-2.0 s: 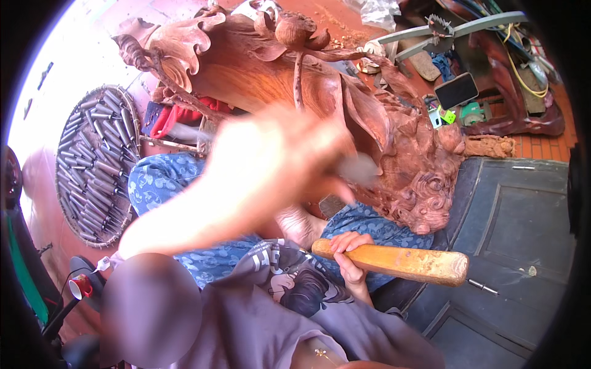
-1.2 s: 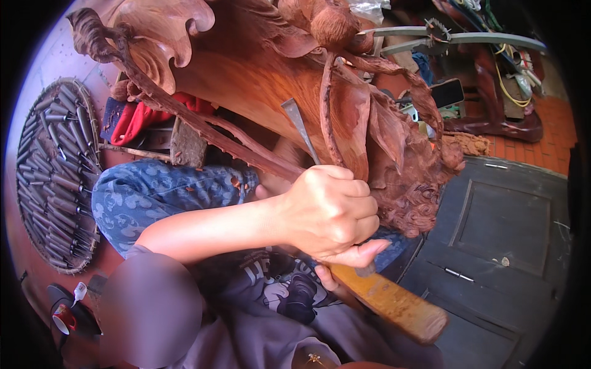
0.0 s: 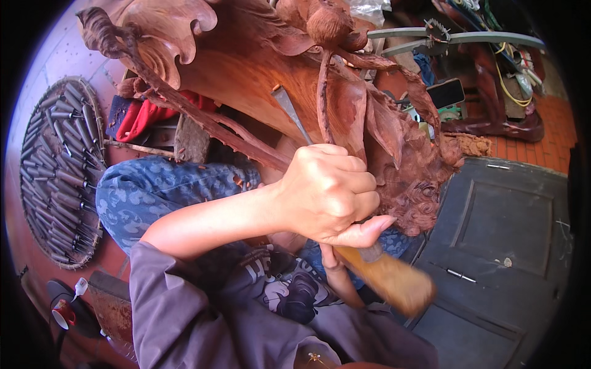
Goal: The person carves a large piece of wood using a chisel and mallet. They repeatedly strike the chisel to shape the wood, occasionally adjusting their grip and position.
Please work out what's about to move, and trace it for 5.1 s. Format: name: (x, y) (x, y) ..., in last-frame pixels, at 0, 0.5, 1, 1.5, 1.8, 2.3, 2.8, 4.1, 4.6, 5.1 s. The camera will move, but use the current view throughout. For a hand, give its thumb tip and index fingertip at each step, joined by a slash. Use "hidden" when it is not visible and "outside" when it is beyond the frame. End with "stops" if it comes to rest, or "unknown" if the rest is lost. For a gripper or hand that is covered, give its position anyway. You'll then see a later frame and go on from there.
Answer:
metal carving chisel: (307, 138) (297, 127) (315, 158) (316, 158) (314, 154) (311, 147) (307, 143) (298, 134) (291, 130) (318, 166)
yellow-brown wooden mallet: (383, 273) (379, 269) (379, 278) (377, 283) (373, 281) (376, 269) (375, 263) (381, 271) hidden hidden
left hand: (380, 218)/(346, 206) (377, 205)/(343, 193) (375, 242)/(343, 219) (375, 247)/(349, 226) (376, 239)/(346, 219) (375, 232)/(347, 216) (375, 225)/(345, 212) (373, 218)/(338, 206) (369, 214)/(335, 202) (375, 200)/(340, 190)
right hand: (325, 231)/(349, 202) (324, 223)/(351, 196) (319, 251)/(346, 222) (323, 250)/(351, 221) (327, 251)/(353, 223) (325, 240)/(349, 214) (327, 233)/(349, 208) (325, 224)/(341, 203) unknown

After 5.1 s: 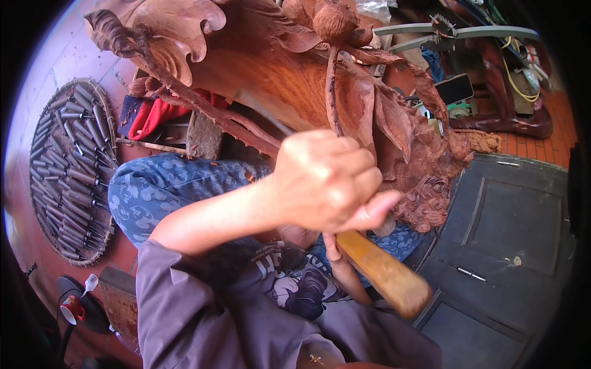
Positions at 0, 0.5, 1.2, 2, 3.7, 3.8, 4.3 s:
metal carving chisel: (328, 161) (320, 145) (311, 140) (303, 127) (306, 123) (301, 123) (276, 106)
left hand: (385, 195)/(350, 185) (388, 231)/(354, 209) (386, 227)/(350, 206) (383, 213)/(348, 200) (388, 201)/(350, 194) (386, 201)/(349, 194) (382, 180)/(345, 173)

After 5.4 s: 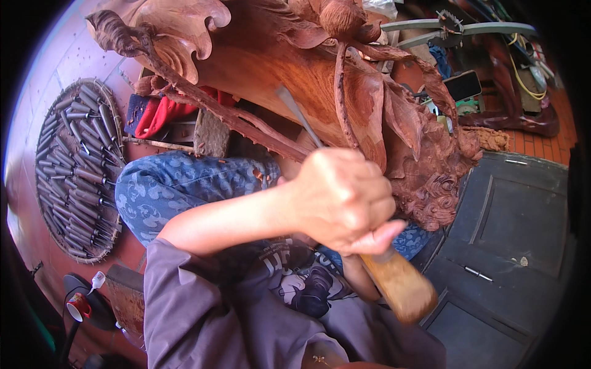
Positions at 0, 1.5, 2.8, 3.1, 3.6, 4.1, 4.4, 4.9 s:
metal carving chisel: (317, 141) (327, 149) (315, 131) (310, 129) (296, 119) (329, 153) (324, 142) (319, 136)
yellow-brown wooden mallet: (392, 279) (392, 285) (385, 276) (375, 270) (365, 236) (388, 273) (381, 280) (378, 281)
left hand: (393, 223)/(360, 211) (386, 228)/(357, 214) (381, 212)/(352, 204) (376, 209)/(349, 200) (372, 190)/(351, 186) (388, 239)/(359, 221) (387, 228)/(358, 213) (386, 221)/(355, 208)
right hand: (350, 238)/(376, 217) (369, 235)/(371, 231) (348, 206)/(355, 212) (338, 215)/(354, 220) (339, 212)/(346, 213) (331, 232)/(344, 228) (335, 237)/(349, 234) (331, 229)/(347, 225)

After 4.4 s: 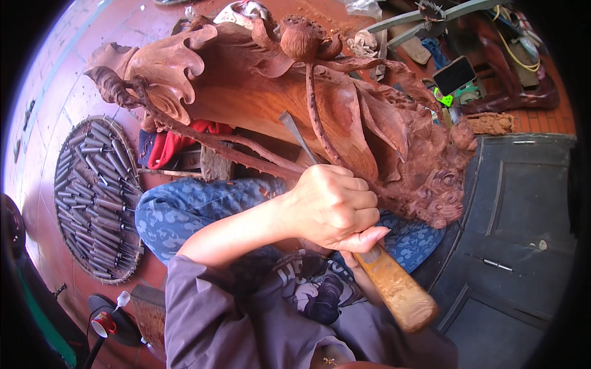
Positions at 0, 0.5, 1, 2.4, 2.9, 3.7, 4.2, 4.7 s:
metal carving chisel: (313, 159) (307, 154) (304, 150) (314, 150) (297, 137) (307, 137) (301, 132) (294, 124)
yellow-brown wooden mallet: (390, 281) (387, 282) (386, 281) (388, 274) (392, 250) (405, 281) (399, 271) (410, 267)
left hand: (381, 231)/(353, 220) (379, 225)/(348, 216) (379, 221)/(348, 213) (383, 225)/(352, 216) (381, 208)/(351, 201) (389, 208)/(358, 202) (390, 193)/(361, 192) (384, 182)/(364, 180)
right hand: (341, 244)/(356, 240) (337, 237)/(352, 231) (329, 215)/(345, 209) (352, 226)/(350, 222) (340, 216)/(340, 224) (370, 236)/(368, 233) (356, 218)/(363, 212) (349, 225)/(364, 215)

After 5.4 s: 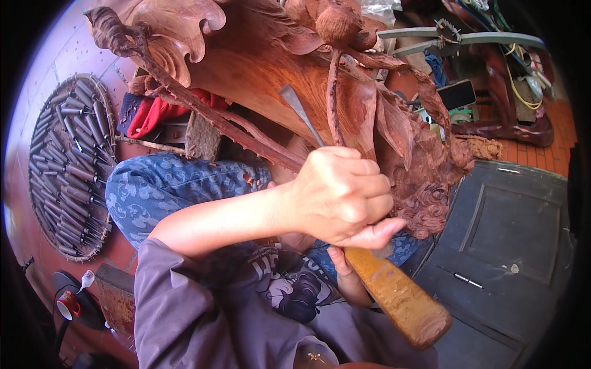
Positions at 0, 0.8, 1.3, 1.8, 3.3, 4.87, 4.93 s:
metal carving chisel: (319, 139) (310, 117) (273, 116) (321, 140) (331, 120) (340, 105) (344, 109)
yellow-brown wooden mallet: (392, 291) (389, 263) (378, 250) (391, 277) (380, 299) (395, 296) (394, 297)
left hand: (394, 224)/(364, 210) (389, 196)/(362, 187) (392, 231)/(348, 191) (385, 250)/(371, 223) (390, 215)/(367, 199) (418, 192)/(393, 188) (421, 193)/(393, 190)
right hand: (346, 248)/(370, 228) (338, 227)/(350, 209) (311, 236)/(324, 222) (321, 232)/(335, 222) (337, 236)/(341, 228) (335, 236)/(352, 234) (341, 244)/(354, 236)

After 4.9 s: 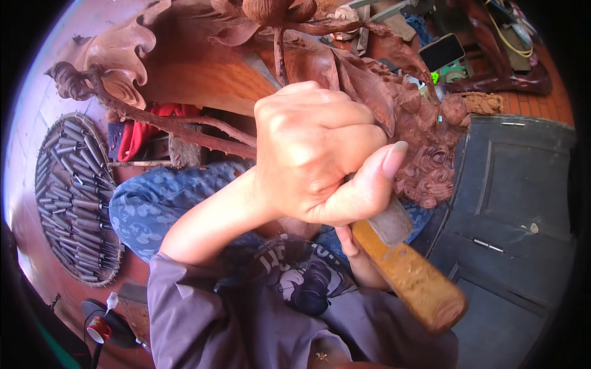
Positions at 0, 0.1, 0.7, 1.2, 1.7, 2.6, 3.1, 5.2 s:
metal carving chisel: (276, 85) (281, 88) (278, 79) (277, 72) (428, 168) (390, 185) (413, 192) (355, 166)
yellow-brown wooden mallet: (403, 269) (401, 271) (425, 239) (425, 219) (428, 211) (422, 217) (427, 213) (387, 201)
left hand: (387, 157)/(360, 157) (391, 158)/(359, 159) (396, 119)/(372, 135) (401, 98)/(375, 124) (421, 112)/(374, 122) (407, 119)/(365, 134) (410, 121)/(379, 136) (346, 211)/(340, 161)
right hand: (329, 215)/(346, 210) (335, 223)/(348, 212) (347, 219)/(363, 210) (341, 212)/(358, 208) (342, 211)/(361, 202) (332, 212)/(346, 205) (346, 219)/(364, 208) (340, 236)/(348, 224)

